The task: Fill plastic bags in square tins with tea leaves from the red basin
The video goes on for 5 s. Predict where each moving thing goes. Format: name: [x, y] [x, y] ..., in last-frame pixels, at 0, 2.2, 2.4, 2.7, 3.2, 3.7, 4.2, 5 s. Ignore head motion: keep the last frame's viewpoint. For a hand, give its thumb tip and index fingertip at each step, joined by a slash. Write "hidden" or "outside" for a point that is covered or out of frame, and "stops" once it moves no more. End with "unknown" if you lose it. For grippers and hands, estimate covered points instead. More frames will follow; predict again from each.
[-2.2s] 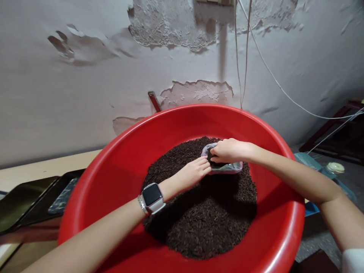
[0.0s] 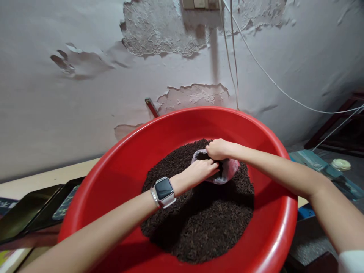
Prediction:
square tin lined with a plastic bag: [219, 169] [217, 160] [216, 159] [216, 152] [216, 152] [217, 159] [217, 158] [217, 155]
left hand: [216, 170]/[214, 170] [201, 171]/[203, 173] [201, 170]/[204, 169] [197, 161]/[203, 157] [200, 167]/[201, 168] stops
right hand: [209, 154]/[210, 153] [221, 213]/[202, 196] [216, 209]/[205, 200] [198, 184]/[194, 176] [199, 186]/[196, 177] [201, 227]/[198, 206] [189, 203]/[196, 194] [198, 184]/[198, 177]

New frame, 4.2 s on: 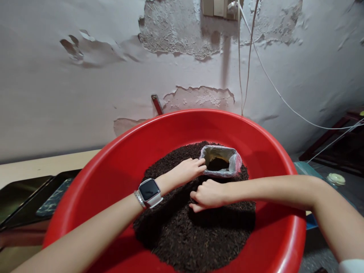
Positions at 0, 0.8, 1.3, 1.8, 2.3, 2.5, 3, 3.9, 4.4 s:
right hand: [190, 207]/[197, 199] [201, 188]/[201, 180] [206, 216]/[207, 192] [204, 206]/[205, 196] [191, 186]/[193, 180] [205, 161]/[204, 158] [198, 180]/[200, 176] [194, 223]/[197, 212] [207, 168]/[212, 166]

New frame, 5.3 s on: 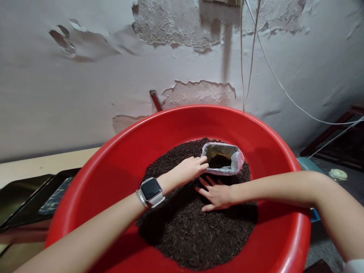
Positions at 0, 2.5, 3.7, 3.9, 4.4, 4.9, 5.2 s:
right hand: [200, 215]/[195, 190] [209, 202]/[208, 178] [206, 156]/[207, 154] [208, 155]/[208, 154] [234, 260]/[196, 229] [217, 253]/[195, 228] [213, 243]/[200, 226]

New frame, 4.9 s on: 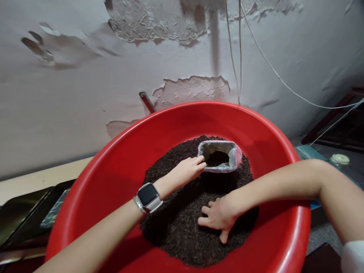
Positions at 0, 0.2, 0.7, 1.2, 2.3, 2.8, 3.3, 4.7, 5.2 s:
right hand: [222, 248]/[199, 225] [217, 238]/[203, 223] [204, 171]/[204, 167] [199, 202]/[196, 191] [203, 231]/[195, 220] [204, 164]/[205, 158] [203, 210]/[198, 198] [193, 152]/[194, 148] [199, 162]/[200, 159]

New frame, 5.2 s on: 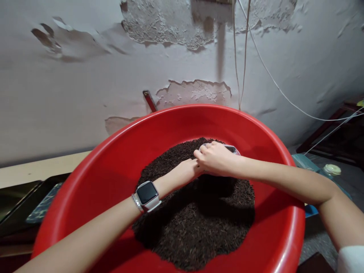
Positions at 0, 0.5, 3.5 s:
right hand: [199, 163]/[200, 160] [207, 216]/[207, 192] [231, 242]/[201, 220]

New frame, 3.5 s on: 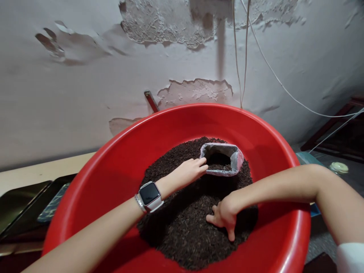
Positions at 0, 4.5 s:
right hand: [235, 242]/[205, 219] [200, 215]/[199, 189]

